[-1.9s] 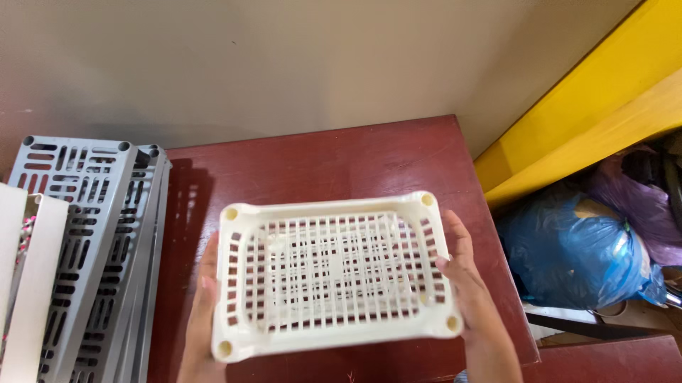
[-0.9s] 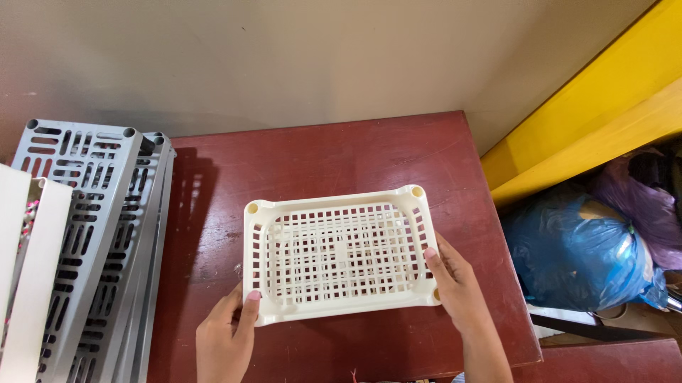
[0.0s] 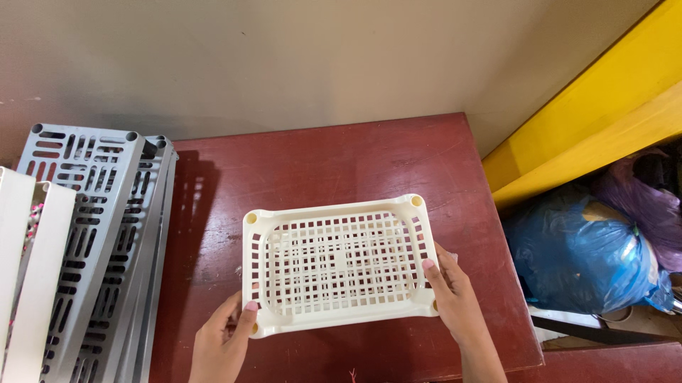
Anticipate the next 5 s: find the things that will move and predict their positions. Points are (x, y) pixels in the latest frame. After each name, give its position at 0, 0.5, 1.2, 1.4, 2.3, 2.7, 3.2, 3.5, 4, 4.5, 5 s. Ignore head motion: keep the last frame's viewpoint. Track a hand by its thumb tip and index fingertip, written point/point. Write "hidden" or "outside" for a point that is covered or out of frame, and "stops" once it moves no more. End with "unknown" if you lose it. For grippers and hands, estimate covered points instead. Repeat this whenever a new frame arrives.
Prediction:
left hand: (255, 301)/(251, 293) (249, 301)/(243, 280) (249, 306)/(246, 267) (252, 306)/(247, 271) (244, 305)/(253, 275) (229, 298)/(243, 252) (254, 208)/(256, 209) (253, 206)/(253, 208) (248, 206)/(265, 214) (246, 209)/(259, 214) (246, 211)/(258, 216)
right hand: (429, 261)/(425, 242) (438, 267)/(424, 249) (435, 292)/(424, 253) (434, 289)/(425, 256) (434, 287)/(425, 250) (460, 249)/(426, 227) (421, 195)/(414, 191) (419, 194)/(415, 196) (417, 186)/(407, 194) (418, 189)/(412, 196) (419, 186)/(413, 193)

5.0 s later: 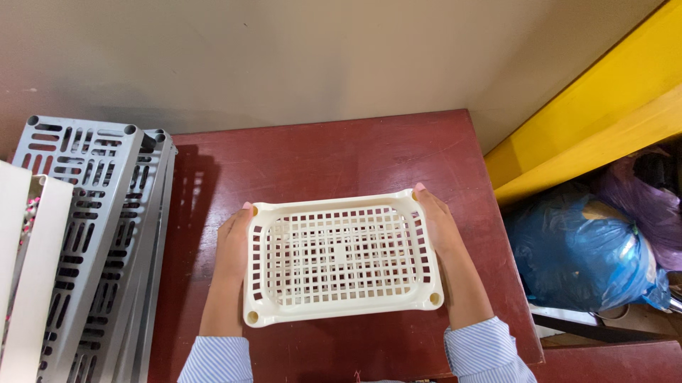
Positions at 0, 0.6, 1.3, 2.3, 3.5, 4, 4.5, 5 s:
right hand: (421, 185)/(414, 192) (422, 189)/(406, 194) (419, 194)/(412, 193) (442, 252)/(436, 253) (427, 280)/(424, 251) (433, 298)/(421, 254) (438, 299)/(423, 257) (435, 271)/(422, 253)

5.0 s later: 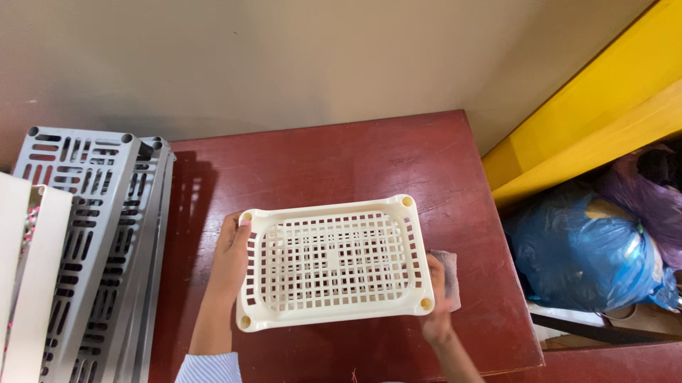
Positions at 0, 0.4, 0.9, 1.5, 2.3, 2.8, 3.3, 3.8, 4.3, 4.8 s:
cream perforated plastic rack tray: (334, 261) (332, 263) (336, 266) (335, 260) (336, 260) (328, 256) (372, 244) stops
left hand: (245, 221)/(256, 220) (240, 215)/(254, 225) (248, 214)/(253, 229) (237, 248)/(250, 253) (242, 274)/(263, 281) (201, 282)/(209, 266) outside outside (13, 313)/(7, 297) outside/(16, 302)
right hand: (430, 273)/(417, 255) (401, 190)/(381, 187) (404, 199)/(402, 193) (433, 233)/(418, 243) (423, 246)/(406, 254) (388, 256)/(413, 229) (181, 295)/(193, 269) outside (2, 321)/outside outside

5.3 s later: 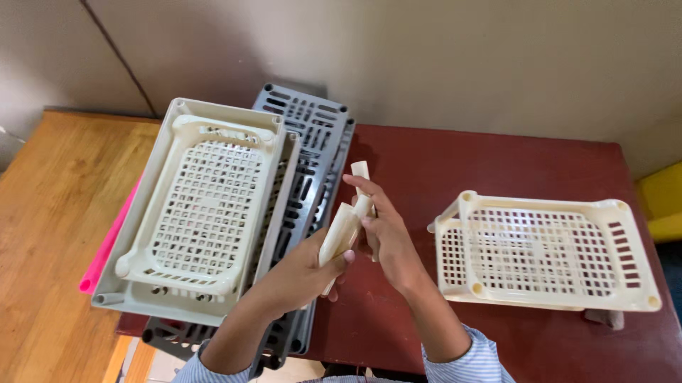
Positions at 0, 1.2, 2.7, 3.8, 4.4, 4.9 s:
cream perforated plastic rack tray: (552, 252) (458, 267) (460, 270) (457, 270) (459, 271) (465, 269)
cream plastic tube: (364, 202) (587, 217) (613, 219) (630, 213) (625, 215) (634, 218)
cream plastic tube: (346, 234) (445, 251) (448, 255) (448, 253) (450, 254) (454, 249)
cream plastic tube: (340, 232) (436, 246) (440, 250) (440, 248) (442, 249) (445, 243)
cream plastic tube: (332, 235) (435, 243) (439, 246) (440, 244) (441, 245) (444, 240)
left hand: (354, 252)/(353, 246) (433, 264)/(417, 237) (435, 273)/(422, 247) (435, 275)/(420, 248) (434, 275)/(421, 247) (447, 265)/(424, 259)
right hand: (368, 220)/(348, 182) (557, 217)/(564, 214) (580, 181)/(592, 217) (588, 196)/(568, 215) (573, 196)/(562, 215) (597, 215)/(590, 213)

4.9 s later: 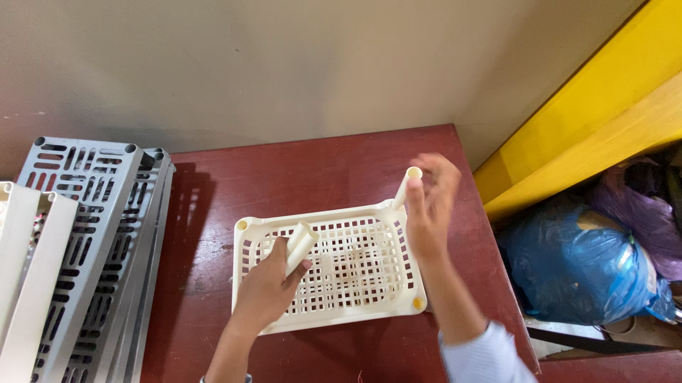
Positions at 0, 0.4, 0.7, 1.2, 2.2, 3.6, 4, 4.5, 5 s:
cream plastic tube: (304, 250) (379, 258) (440, 296) (427, 302) (431, 297) (430, 280) stops
cream plastic tube: (298, 245) (344, 266) (356, 269) (362, 274) (363, 273) (366, 271) stops
cream plastic tube: (293, 243) (329, 273) (351, 264) (360, 267) (359, 266) (361, 265) stops
left hand: (310, 265)/(292, 263) (353, 278)/(357, 268) (349, 282)/(346, 265) (351, 290)/(350, 266) (349, 287)/(348, 265) (351, 286)/(349, 266) (351, 285)/(348, 266) (350, 285)/(349, 262) (351, 281)/(350, 259)
right hand: (415, 183)/(413, 182) (382, 255)/(374, 253) (487, 258)/(486, 293) (409, 295)/(444, 314) (447, 308)/(422, 301) (411, 278)/(435, 295) (407, 256)/(425, 291) (405, 257)/(411, 288) (413, 270)/(411, 282)

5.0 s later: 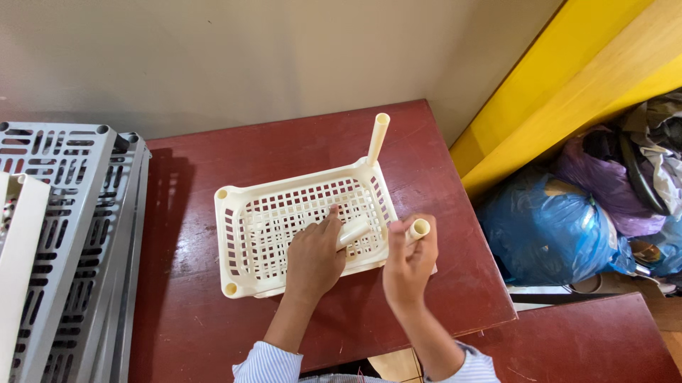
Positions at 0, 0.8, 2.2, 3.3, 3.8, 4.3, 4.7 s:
cream perforated plastic rack tray: (307, 224) (306, 224) (330, 218) (331, 221) stops
cream plastic tube: (353, 233) (352, 232) (241, 163) (237, 162) (221, 167) (228, 162) (212, 181)
cream plastic tube: (350, 228) (348, 227) (222, 221) (221, 228) stops
left hand: (338, 249)/(336, 227) (336, 250)/(336, 227) (239, 219)/(240, 201) (242, 217)/(243, 201) (242, 219)/(242, 203) stops
right hand: (398, 226)/(397, 240) (393, 219)/(412, 249) (247, 151)/(249, 147) (220, 151)/(230, 154) (213, 164)/(201, 135) (216, 163)/(213, 156) (178, 177)/(216, 194)

